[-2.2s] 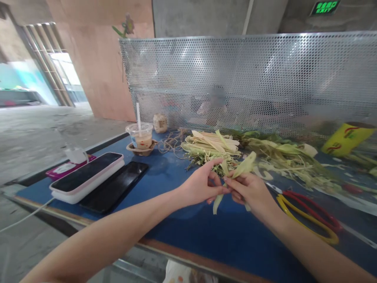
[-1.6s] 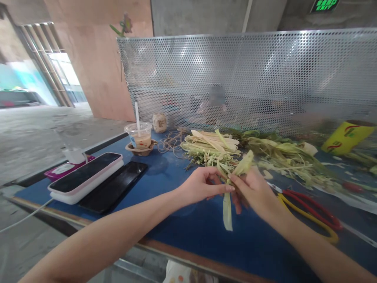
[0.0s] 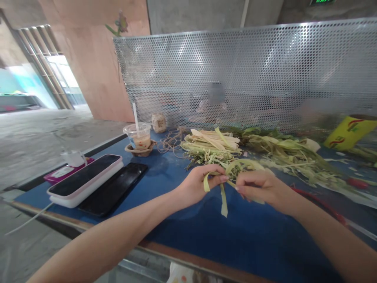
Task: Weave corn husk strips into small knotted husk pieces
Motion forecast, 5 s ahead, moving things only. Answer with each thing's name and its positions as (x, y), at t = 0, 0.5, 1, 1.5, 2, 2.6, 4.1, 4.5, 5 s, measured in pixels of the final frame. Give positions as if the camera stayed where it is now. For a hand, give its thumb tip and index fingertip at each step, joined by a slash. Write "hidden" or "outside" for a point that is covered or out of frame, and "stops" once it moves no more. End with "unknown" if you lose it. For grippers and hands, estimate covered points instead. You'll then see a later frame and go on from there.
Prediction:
woven green corn husk strips: (228, 176) (224, 172) (223, 173) (220, 171) (226, 173) (224, 171) (223, 182) stops
left hand: (229, 179)/(225, 181) (224, 168)/(231, 173) (228, 172)/(230, 177) (223, 175)/(223, 173) (229, 178)/(225, 172) (225, 175)/(224, 172) (234, 186)/(228, 188) (234, 183)/(231, 188) (239, 188)/(234, 190)
right hand: (234, 187)/(246, 199) (235, 180)/(234, 174) (231, 185)/(219, 186) (228, 184)/(220, 183) (229, 173)/(231, 172) (235, 176)/(233, 168) (233, 184)/(218, 180) (235, 184)/(217, 175) (229, 182)/(222, 177)

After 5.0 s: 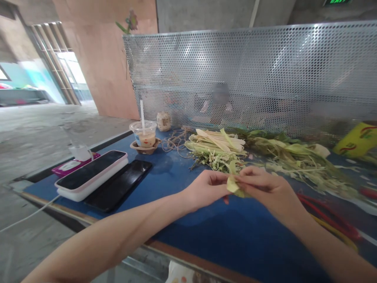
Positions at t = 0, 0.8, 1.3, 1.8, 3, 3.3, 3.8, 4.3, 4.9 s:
woven green corn husk strips: (233, 185) (236, 188) (235, 191) (232, 190) (230, 185) (229, 181) (229, 177) (232, 176) (222, 171)
left hand: (249, 191)/(242, 193) (241, 186)/(235, 198) (243, 186)/(238, 197) (243, 188)/(236, 194) (236, 175)/(227, 184) (234, 174)/(230, 180) (229, 165)/(227, 170) (243, 183)/(235, 174) (230, 165)/(227, 158)
right hand: (237, 184)/(229, 179) (244, 186)/(238, 188) (247, 186)/(239, 188) (246, 192)/(240, 198) (237, 195)/(229, 183) (236, 191)/(225, 192) (238, 193)/(232, 194) (235, 198)/(242, 201) (240, 188)/(241, 190)

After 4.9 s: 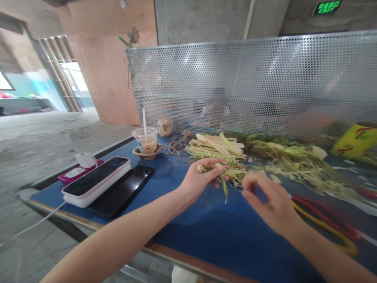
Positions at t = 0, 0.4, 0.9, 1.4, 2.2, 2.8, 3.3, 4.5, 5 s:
woven green corn husk strips: (222, 175) (230, 177) (231, 178) (230, 181) (234, 178) (232, 183) (231, 181) (229, 179) (223, 176)
left hand: (229, 169)/(227, 162) (233, 171)/(230, 162) (231, 173)/(210, 156) (230, 174)/(208, 154) (233, 179)/(231, 181) (232, 184)/(234, 187) (238, 185)/(232, 185) (238, 187)/(229, 189) (230, 173)/(226, 186)
right hand: (239, 190)/(240, 193) (232, 183)/(240, 163) (232, 185)/(230, 173) (229, 185)/(231, 181) (229, 184)/(238, 180) (231, 187)/(231, 182) (238, 180)/(235, 183) (234, 190)/(238, 195) (236, 189)/(243, 195)

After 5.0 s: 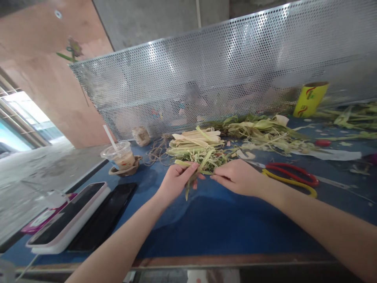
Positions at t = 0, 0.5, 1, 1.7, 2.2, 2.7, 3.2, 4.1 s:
woven green corn husk strips: (198, 171) (207, 174) (208, 172) (212, 169) (208, 172) (209, 175) (202, 174) (202, 172)
left hand: (201, 167)/(203, 179) (207, 170)/(208, 158) (207, 170)/(211, 163) (212, 177)/(209, 162) (214, 179)/(210, 167) (216, 178)/(214, 183) (209, 175)/(209, 177) (199, 164)/(202, 156)
right hand: (212, 179)/(221, 182) (204, 179)/(211, 185) (207, 175)/(210, 179) (212, 161)/(213, 166) (211, 164)/(201, 164) (215, 162)/(209, 167) (206, 181)/(205, 170) (204, 180)/(204, 173)

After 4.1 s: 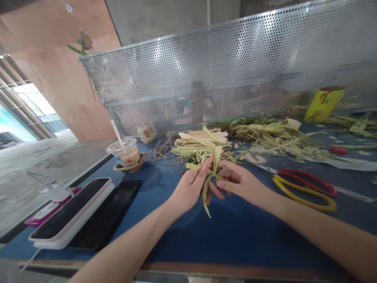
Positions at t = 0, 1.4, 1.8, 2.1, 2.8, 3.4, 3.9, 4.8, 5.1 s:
woven green corn husk strips: (213, 174) (217, 173) (217, 172) (212, 173) (215, 169) (214, 173) (213, 176) (220, 179) (217, 179)
left hand: (211, 166)/(212, 157) (222, 175)/(225, 183) (221, 173)/(223, 174) (217, 171)/(218, 171) (215, 172)/(215, 168) (217, 176)/(214, 171) (216, 177)/(211, 173) (227, 184)/(227, 190) (220, 179)/(220, 188)
right hand: (215, 183)/(214, 175) (220, 166)/(217, 167) (221, 170)/(220, 158) (225, 181)/(211, 180) (221, 170)/(220, 170) (221, 175)/(220, 164) (223, 179)/(220, 180) (221, 172)/(225, 156) (224, 181)/(218, 169)

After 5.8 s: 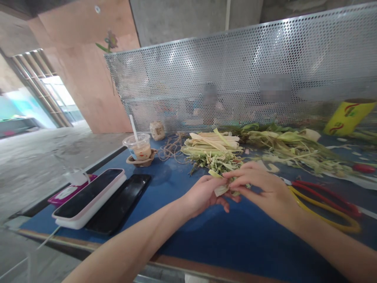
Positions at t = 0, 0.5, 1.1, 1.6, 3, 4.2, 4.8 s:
woven green corn husk strips: (229, 185) (238, 185) (240, 196) (238, 192) (232, 182) (235, 186) (224, 186)
left hand: (233, 180)/(239, 193) (245, 187)/(246, 199) (240, 196)/(240, 205) (242, 190)/(246, 196) (237, 184)/(233, 193) (233, 177)/(234, 190) (225, 166)/(224, 173)
right hand: (236, 184)/(231, 188) (243, 175)/(236, 180) (245, 188)/(234, 194) (252, 191)/(236, 192) (250, 198)/(236, 197) (247, 194)/(240, 202) (243, 204)/(246, 211)

